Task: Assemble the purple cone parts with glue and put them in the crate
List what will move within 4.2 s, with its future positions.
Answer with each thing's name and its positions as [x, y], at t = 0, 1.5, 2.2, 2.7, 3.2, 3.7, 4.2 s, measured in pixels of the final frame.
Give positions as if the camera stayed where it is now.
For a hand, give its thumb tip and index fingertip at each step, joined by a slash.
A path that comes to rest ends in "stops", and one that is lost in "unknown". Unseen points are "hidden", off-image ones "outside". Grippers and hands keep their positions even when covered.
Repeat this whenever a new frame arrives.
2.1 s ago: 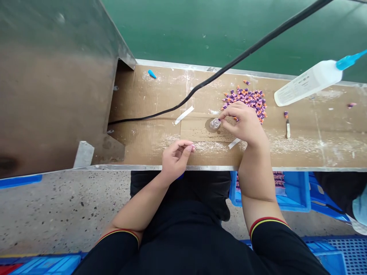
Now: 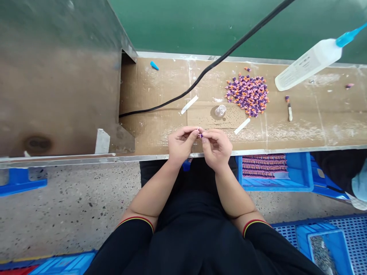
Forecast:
purple cone part with orange tip: [201, 135] [195, 129] [199, 129] [199, 129] [201, 129] [211, 132] [220, 135]
small pink part: [199, 134] [193, 129] [197, 127] [198, 127] [199, 128] [210, 132] [218, 136]
left hand: [200, 130]/[199, 130] [191, 127]/[193, 129] [194, 130]/[198, 129] [195, 131]/[198, 128] [191, 128]/[196, 128] [186, 127]/[193, 130] [190, 127]/[194, 129]
right hand: [204, 136]/[203, 136] [197, 131]/[196, 132] [200, 131]/[198, 131] [201, 131]/[199, 132] [204, 130]/[201, 129] [217, 137]/[211, 142] [222, 137]/[219, 136]

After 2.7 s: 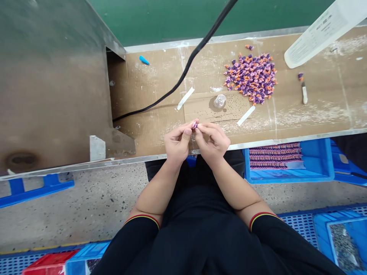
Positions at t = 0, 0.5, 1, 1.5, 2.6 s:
purple cone part with orange tip: [196, 125] [198, 125] [210, 127] [220, 129] hidden
small pink part: [194, 124] [195, 125] [208, 128] [219, 130] hidden
left hand: [191, 129]/[195, 124] [185, 125]/[192, 125] [180, 126]/[190, 127] [183, 125]/[190, 126] [190, 125]/[194, 125]
right hand: [197, 128]/[195, 129] [201, 126]/[197, 125] [217, 131]/[211, 137] [222, 131]/[219, 131] [288, 164]/[292, 164]

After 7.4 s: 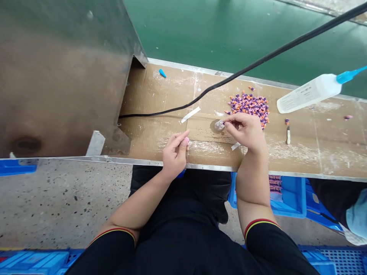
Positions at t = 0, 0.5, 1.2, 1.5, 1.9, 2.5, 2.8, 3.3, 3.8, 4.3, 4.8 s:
purple cone part with orange tip: [224, 122] [207, 134] [195, 144] [199, 145] [199, 147] [198, 147] [198, 147] [198, 145] [192, 144] stops
small pink part: [186, 141] [185, 141] [192, 143] [195, 144] [194, 145] [190, 144] [190, 143] [189, 141] [190, 142] stops
left hand: [186, 140]/[190, 130] [184, 140]/[186, 132] [190, 142]/[192, 141] [193, 146]/[194, 144] [194, 147]/[190, 146] [192, 146]/[188, 142] [191, 145]/[190, 142] [189, 144]/[188, 143] [189, 144]/[187, 143] [191, 145]/[190, 144] [193, 148]/[193, 145]
right hand: [226, 124]/[222, 125] [208, 136]/[206, 137] [197, 147]/[195, 144] [200, 148]/[199, 144] [201, 150]/[199, 146] [200, 150]/[199, 146] [200, 149]/[198, 147] [198, 148]/[197, 145] [194, 146]/[192, 145] stops

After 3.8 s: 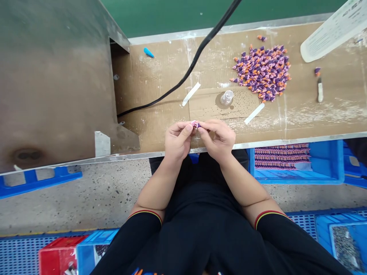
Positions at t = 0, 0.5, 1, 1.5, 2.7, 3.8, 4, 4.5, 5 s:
purple cone part with orange tip: [197, 125] [197, 125] [198, 125] [198, 124] [196, 127] [200, 129] [201, 130] [226, 128] hidden
small pink part: [194, 124] [196, 124] [197, 123] [197, 122] [195, 125] [198, 127] [199, 129] [223, 128] hidden
left hand: [193, 125]/[192, 126] [195, 127]/[195, 125] [199, 129]/[198, 126] [196, 131]/[199, 120] [193, 127]/[194, 126] [195, 127]/[200, 131] [196, 128]/[201, 132] [197, 128]/[201, 131] [199, 129]/[203, 128]
right hand: [199, 127]/[197, 126] [199, 127]/[196, 126] [200, 127]/[197, 127] [200, 128]/[196, 127] [197, 129]/[196, 130] [206, 131]/[199, 130] [203, 130]/[201, 129] [228, 129]/[226, 120] [302, 164]/[300, 162]

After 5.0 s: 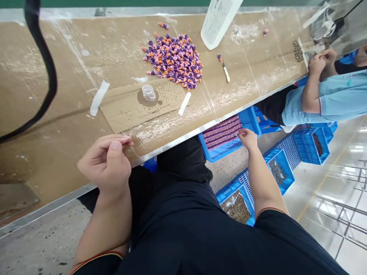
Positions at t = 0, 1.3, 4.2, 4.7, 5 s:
purple cone part with orange tip: hidden hidden [142, 80] [148, 53] [124, 118]
right hand: [238, 134]/[237, 134] [240, 136]/[238, 133] [144, 81]/[145, 83] [148, 53]/[148, 54] [121, 117]/[130, 113]

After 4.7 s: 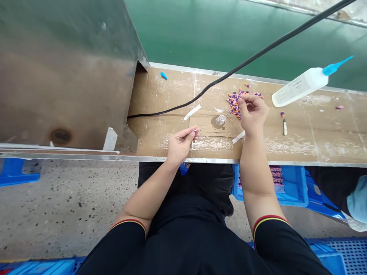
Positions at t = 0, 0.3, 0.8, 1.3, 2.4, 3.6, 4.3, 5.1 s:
purple cone part with orange tip: [238, 99] [211, 128] [205, 135] [203, 137] [203, 136] [206, 136] [209, 140] [212, 144]
small pink part: [196, 132] [195, 132] [199, 133] [199, 133] [202, 134] [204, 135] [207, 140] [210, 145]
left hand: [198, 131]/[196, 127] [198, 132]/[196, 127] [200, 133]/[197, 131] [199, 134]/[198, 134] [201, 137]/[200, 134] [204, 140]/[204, 135] [192, 134]/[196, 131] [192, 139]/[197, 137]
right hand: [239, 99]/[237, 99] [213, 127]/[213, 126] [205, 137]/[206, 137] [204, 139]/[204, 139] [203, 137]/[203, 138] [206, 137]/[204, 138] [213, 144]/[209, 147] [210, 145]/[212, 146]

